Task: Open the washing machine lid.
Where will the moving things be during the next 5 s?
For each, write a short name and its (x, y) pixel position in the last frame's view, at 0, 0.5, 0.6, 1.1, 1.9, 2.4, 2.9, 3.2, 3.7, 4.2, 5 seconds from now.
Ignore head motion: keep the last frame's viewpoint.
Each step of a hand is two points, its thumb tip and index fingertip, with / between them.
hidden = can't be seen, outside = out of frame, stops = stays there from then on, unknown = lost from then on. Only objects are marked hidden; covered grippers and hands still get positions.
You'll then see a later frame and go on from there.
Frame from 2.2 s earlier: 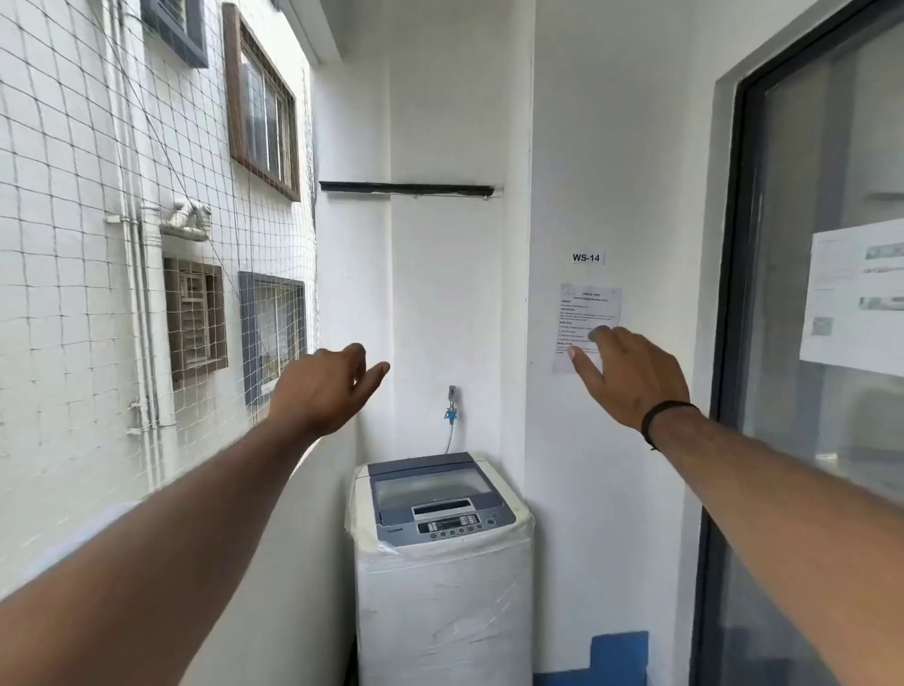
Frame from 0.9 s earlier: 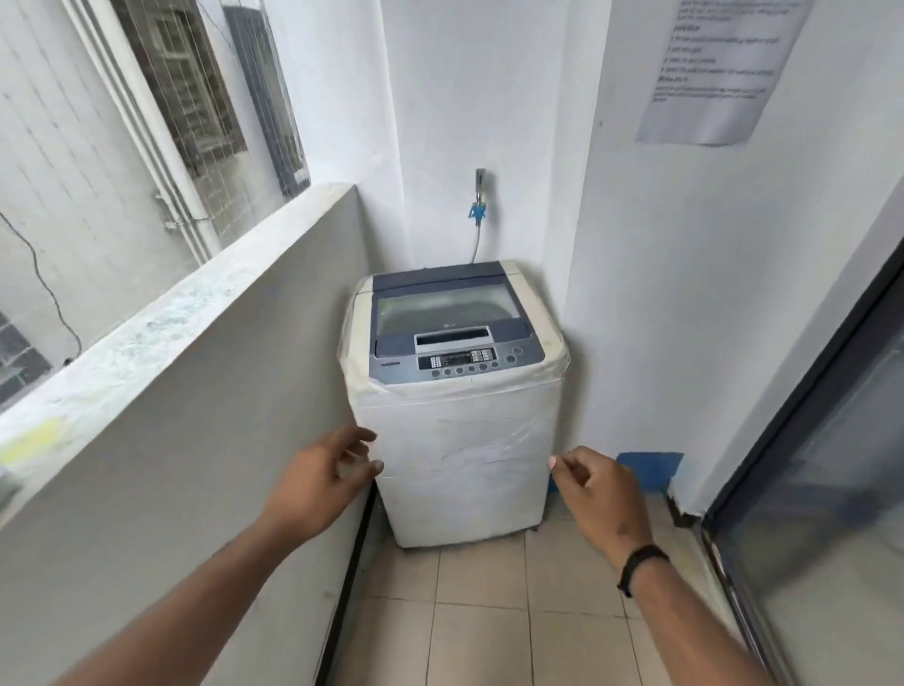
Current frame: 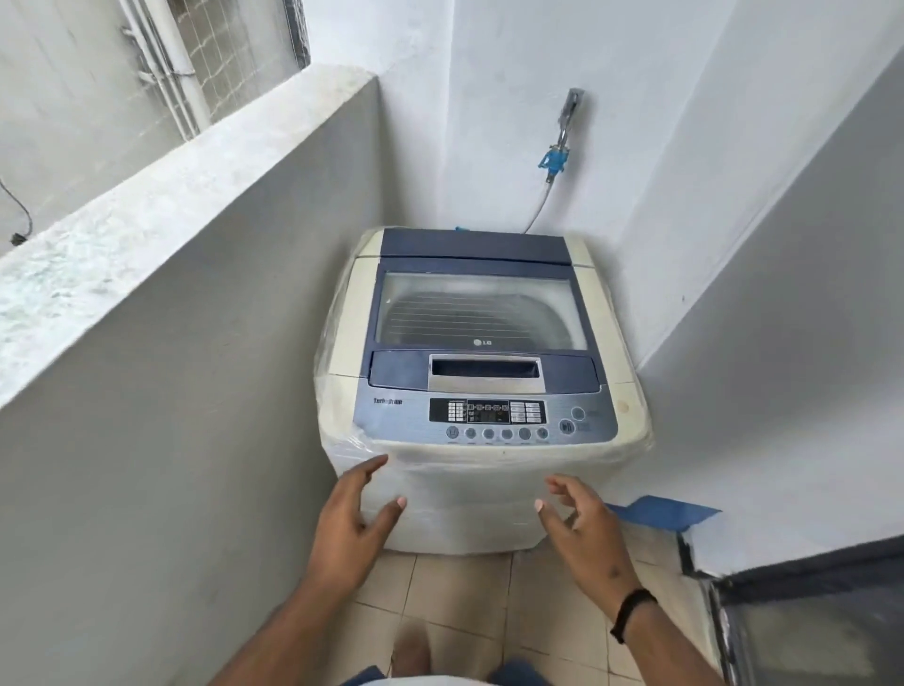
washing machine lid with window: (480, 314) (480, 314) (480, 314) (488, 311) (484, 220) (485, 203) (478, 205) (478, 206) (479, 205) (479, 205) (469, 199)
left hand: (400, 501)/(387, 459) (414, 432)/(384, 403) (418, 434)/(385, 404) (394, 378)/(366, 357) (383, 158)/(372, 132) (414, 139)/(380, 91) (421, 165)/(401, 119) (417, 170)/(398, 117) (414, 180)/(404, 123) (410, 188)/(403, 128) (429, 341)/(433, 336)
right hand: (538, 507)/(542, 481) (509, 397)/(513, 369) (501, 400)/(502, 369) (497, 385)/(495, 370) (581, 196)/(597, 156) (559, 177)/(588, 110) (543, 172)/(569, 102) (545, 175)/(568, 110) (550, 197)/(572, 134) (550, 209)/(573, 145) (546, 333)/(548, 339)

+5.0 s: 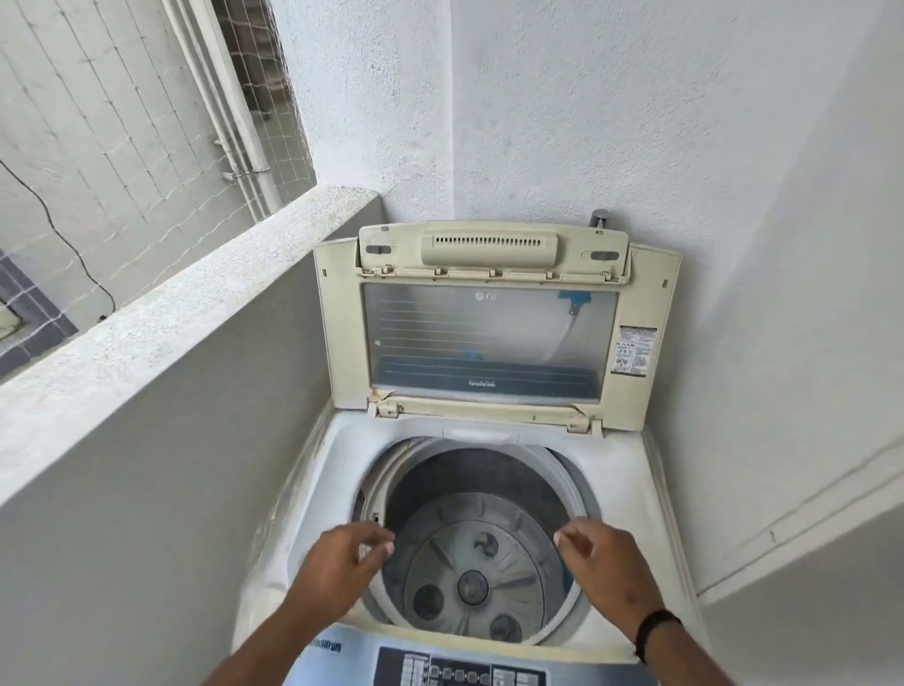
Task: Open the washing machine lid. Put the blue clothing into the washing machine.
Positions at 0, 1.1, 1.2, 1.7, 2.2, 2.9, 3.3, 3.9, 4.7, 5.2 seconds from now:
left hand: (392, 547)/(397, 540) outside/(404, 670) outside outside unknown
right hand: (557, 542)/(560, 555) outside outside unknown

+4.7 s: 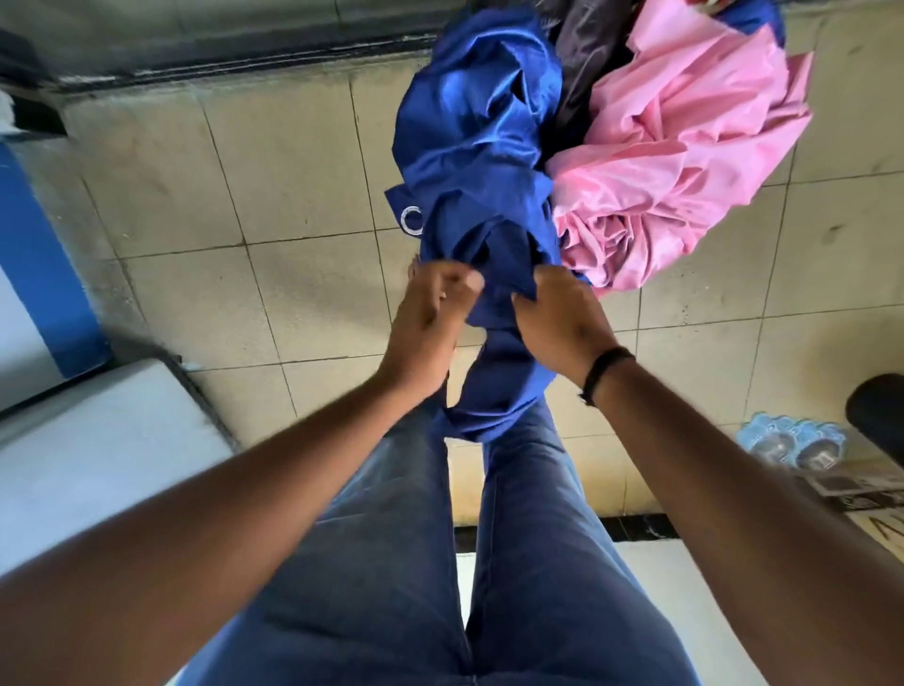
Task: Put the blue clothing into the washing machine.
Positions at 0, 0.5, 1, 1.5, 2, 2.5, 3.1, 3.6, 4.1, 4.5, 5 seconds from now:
blue cloth with eyelets: (483, 212) (500, 267) (492, 312) (517, 375) (515, 387) (515, 363) (515, 336) (413, 535) (327, 648) outside outside
left hand: (486, 280)/(472, 281) (515, 343)/(510, 342) (467, 261)/(463, 305) (551, 302)/(537, 300) (527, 351)/(520, 386) (527, 329)/(502, 331) (532, 431)/(539, 514) outside unknown
right hand: (520, 295)/(525, 299) (559, 241)/(585, 269) (512, 273)/(510, 268) (523, 293)/(544, 314) (512, 326)/(523, 323) (524, 475)/(576, 460) (510, 386)/(504, 395) outside (526, 604)/(494, 583) unknown

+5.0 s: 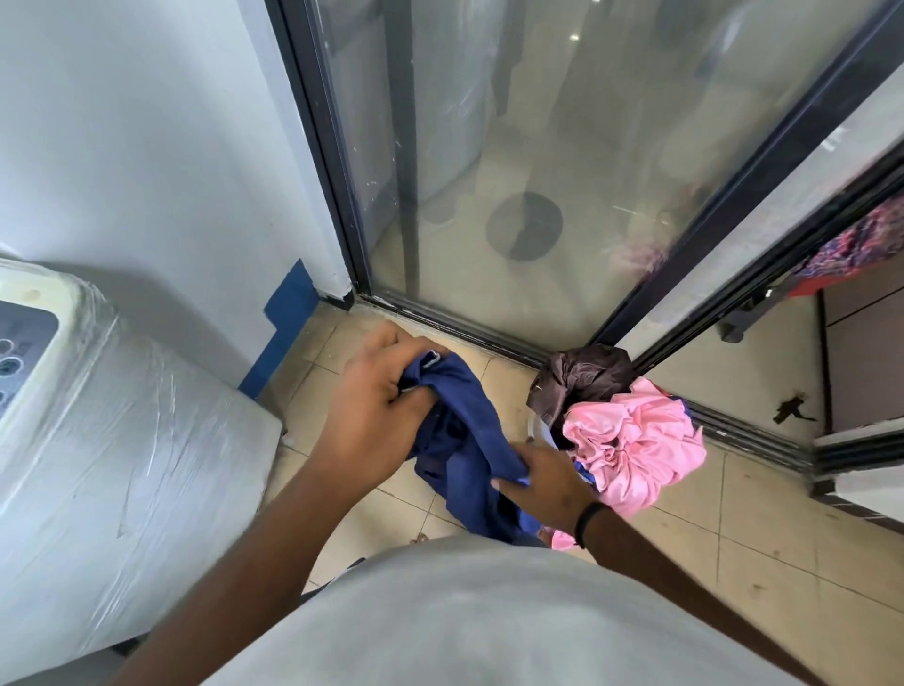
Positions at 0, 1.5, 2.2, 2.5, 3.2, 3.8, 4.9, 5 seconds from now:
blue cloth with eyelets: (463, 446) (418, 437) (419, 410) (409, 387) (392, 461) (392, 412) (410, 452) (394, 447)
left hand: (422, 387)/(448, 376) (368, 401)/(360, 320) (404, 351)/(396, 363) (400, 321)/(398, 310) (406, 402)/(398, 388) (375, 366)/(375, 344) (373, 393)/(409, 371) (343, 398)/(372, 372)
right hand: (499, 480)/(506, 476) (490, 429)/(496, 442) (482, 380)/(479, 283) (434, 453)/(470, 371) (343, 365)/(338, 350) (460, 423)/(449, 408) (481, 457)/(478, 462) (495, 453)/(485, 457)

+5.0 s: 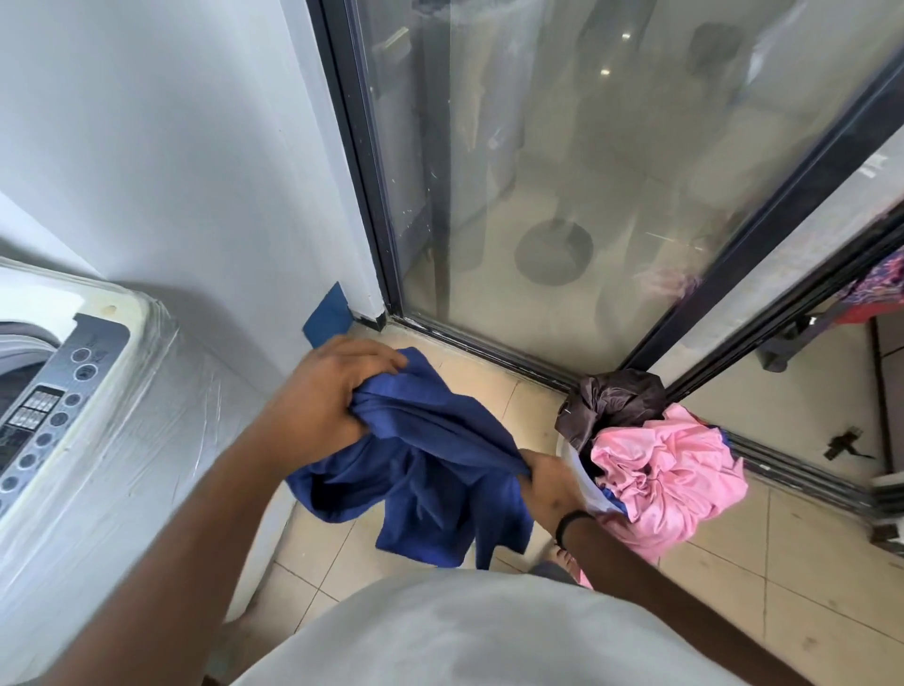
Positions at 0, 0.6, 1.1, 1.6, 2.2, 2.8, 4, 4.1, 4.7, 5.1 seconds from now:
blue cloth with eyelets: (424, 460) (456, 423) (434, 435) (400, 408) (340, 367) outside outside outside (4, 450) outside
left hand: (380, 407)/(407, 384) (439, 424)/(414, 380) (409, 391)/(408, 380) (361, 426)/(363, 385) (324, 368)/(326, 356) outside outside outside (5, 485)/outside outside
right hand: (522, 473)/(512, 475) (460, 384)/(443, 382) (458, 505)/(484, 431) (521, 376)/(495, 361) (364, 304)/(324, 251) outside outside outside (69, 417)/(74, 423) outside

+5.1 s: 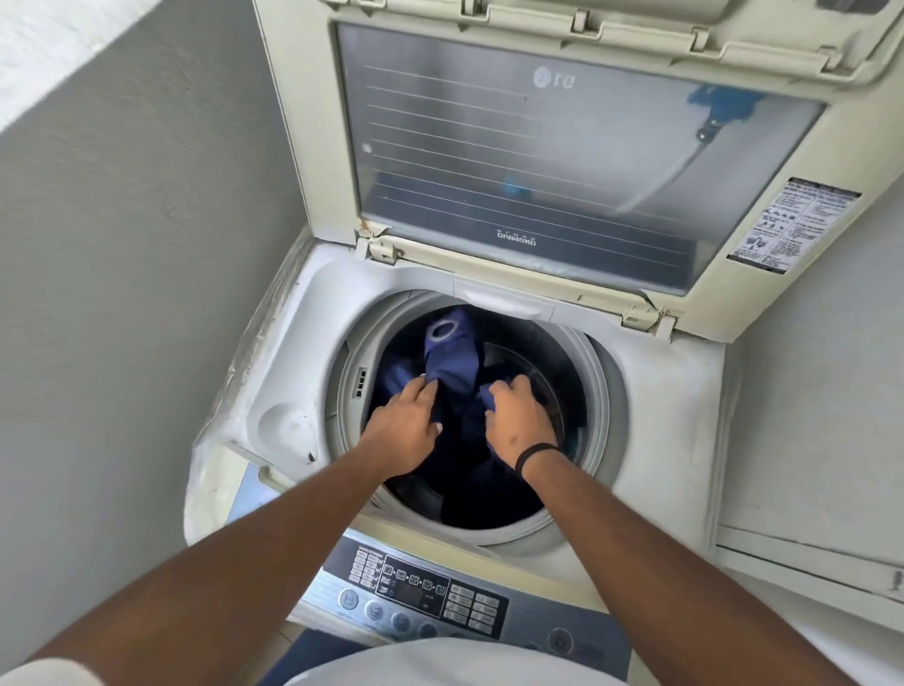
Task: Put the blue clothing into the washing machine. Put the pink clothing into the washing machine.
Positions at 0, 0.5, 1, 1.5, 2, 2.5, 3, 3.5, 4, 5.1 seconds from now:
blue cloth with eyelets: (455, 417) (452, 436) (436, 450) (436, 450) hidden hidden hidden hidden hidden hidden
left hand: (437, 425)/(434, 382) (414, 461)/(408, 395) (369, 517)/(369, 510) (379, 658)/(406, 611) outside outside outside outside outside outside
right hand: (489, 414)/(494, 399) (456, 481)/(467, 431) (514, 544)/(517, 553) outside outside outside outside outside outside outside

